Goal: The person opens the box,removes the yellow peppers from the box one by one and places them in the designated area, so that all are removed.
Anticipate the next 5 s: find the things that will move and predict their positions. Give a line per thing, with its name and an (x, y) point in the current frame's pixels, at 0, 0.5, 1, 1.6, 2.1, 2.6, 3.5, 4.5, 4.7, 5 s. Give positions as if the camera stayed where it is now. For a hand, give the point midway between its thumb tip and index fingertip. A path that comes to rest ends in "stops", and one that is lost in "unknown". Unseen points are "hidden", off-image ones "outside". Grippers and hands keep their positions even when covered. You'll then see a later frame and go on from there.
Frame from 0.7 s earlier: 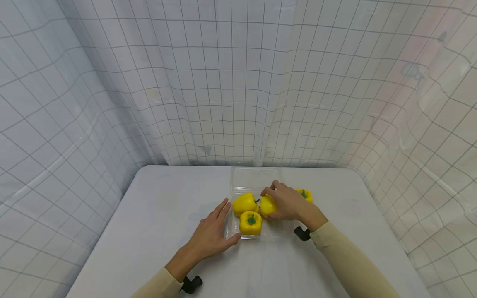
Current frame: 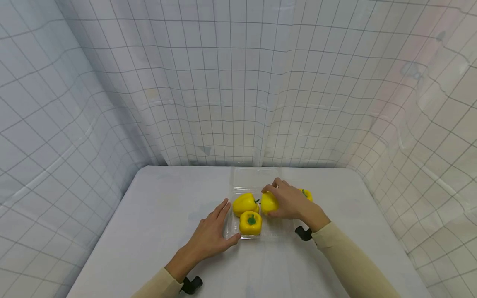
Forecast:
yellow bell pepper: (271, 204) (273, 201) (275, 199) (279, 198) (281, 196) (286, 194) (298, 188) (321, 181) (325, 182) (327, 185)
right hand: (258, 204) (258, 201) (262, 199) (268, 198) (272, 194) (275, 190) (291, 186) (315, 178) (317, 179) (320, 182)

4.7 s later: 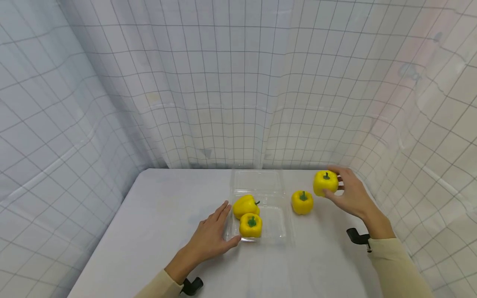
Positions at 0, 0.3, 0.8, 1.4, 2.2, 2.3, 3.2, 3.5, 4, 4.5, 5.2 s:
yellow bell pepper: (326, 183) (328, 186) (329, 191) (328, 196) (326, 201) stops
right hand: (318, 180) (321, 183) (323, 189) (320, 194) (319, 199) (319, 199) (318, 199) (317, 197) (316, 196) (312, 194) (304, 196)

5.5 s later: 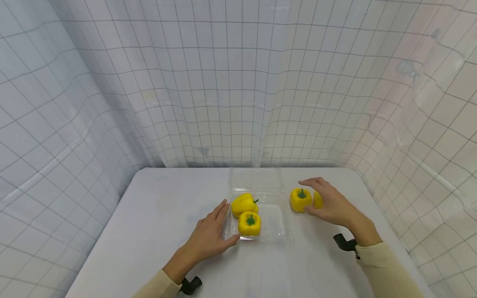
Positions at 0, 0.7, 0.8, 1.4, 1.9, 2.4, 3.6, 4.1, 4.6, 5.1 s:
right hand: (295, 197) (279, 203) (277, 203) (264, 208) (254, 210) (245, 216) (236, 223) stops

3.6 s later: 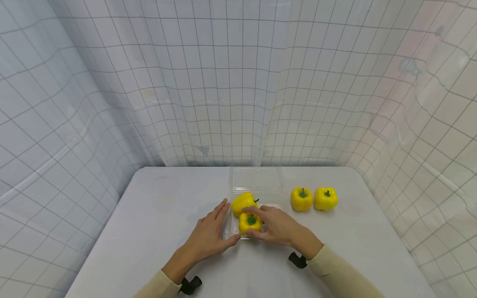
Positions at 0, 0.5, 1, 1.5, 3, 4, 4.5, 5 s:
yellow bell pepper: (250, 223) (251, 223) (251, 223) (251, 222) (251, 222) (254, 221) (257, 219) (259, 219)
right hand: (237, 223) (236, 223) (236, 223) (236, 223) (238, 222) (241, 219) (243, 218) (246, 216)

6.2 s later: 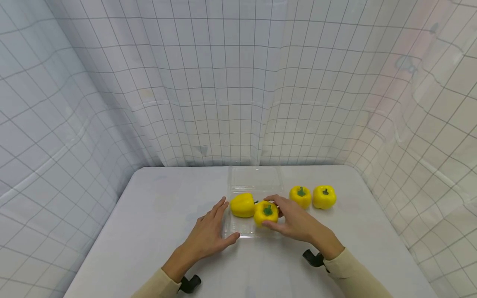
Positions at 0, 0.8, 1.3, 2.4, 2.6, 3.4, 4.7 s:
yellow bell pepper: (266, 214) (273, 212) (278, 209) (287, 205) (289, 205) (298, 205) (306, 210)
right hand: (256, 212) (262, 210) (266, 208) (277, 203) (278, 203) (288, 202) (297, 208)

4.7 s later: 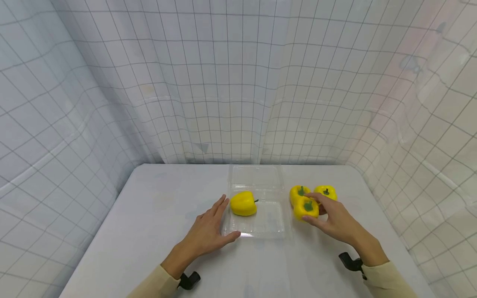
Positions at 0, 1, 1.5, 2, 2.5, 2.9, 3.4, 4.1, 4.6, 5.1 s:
yellow bell pepper: (306, 209) (305, 217) stops
right hand: (297, 207) (294, 214) (294, 217) (296, 218) (297, 217) (300, 215) (302, 211) (297, 207) (290, 206) (281, 204)

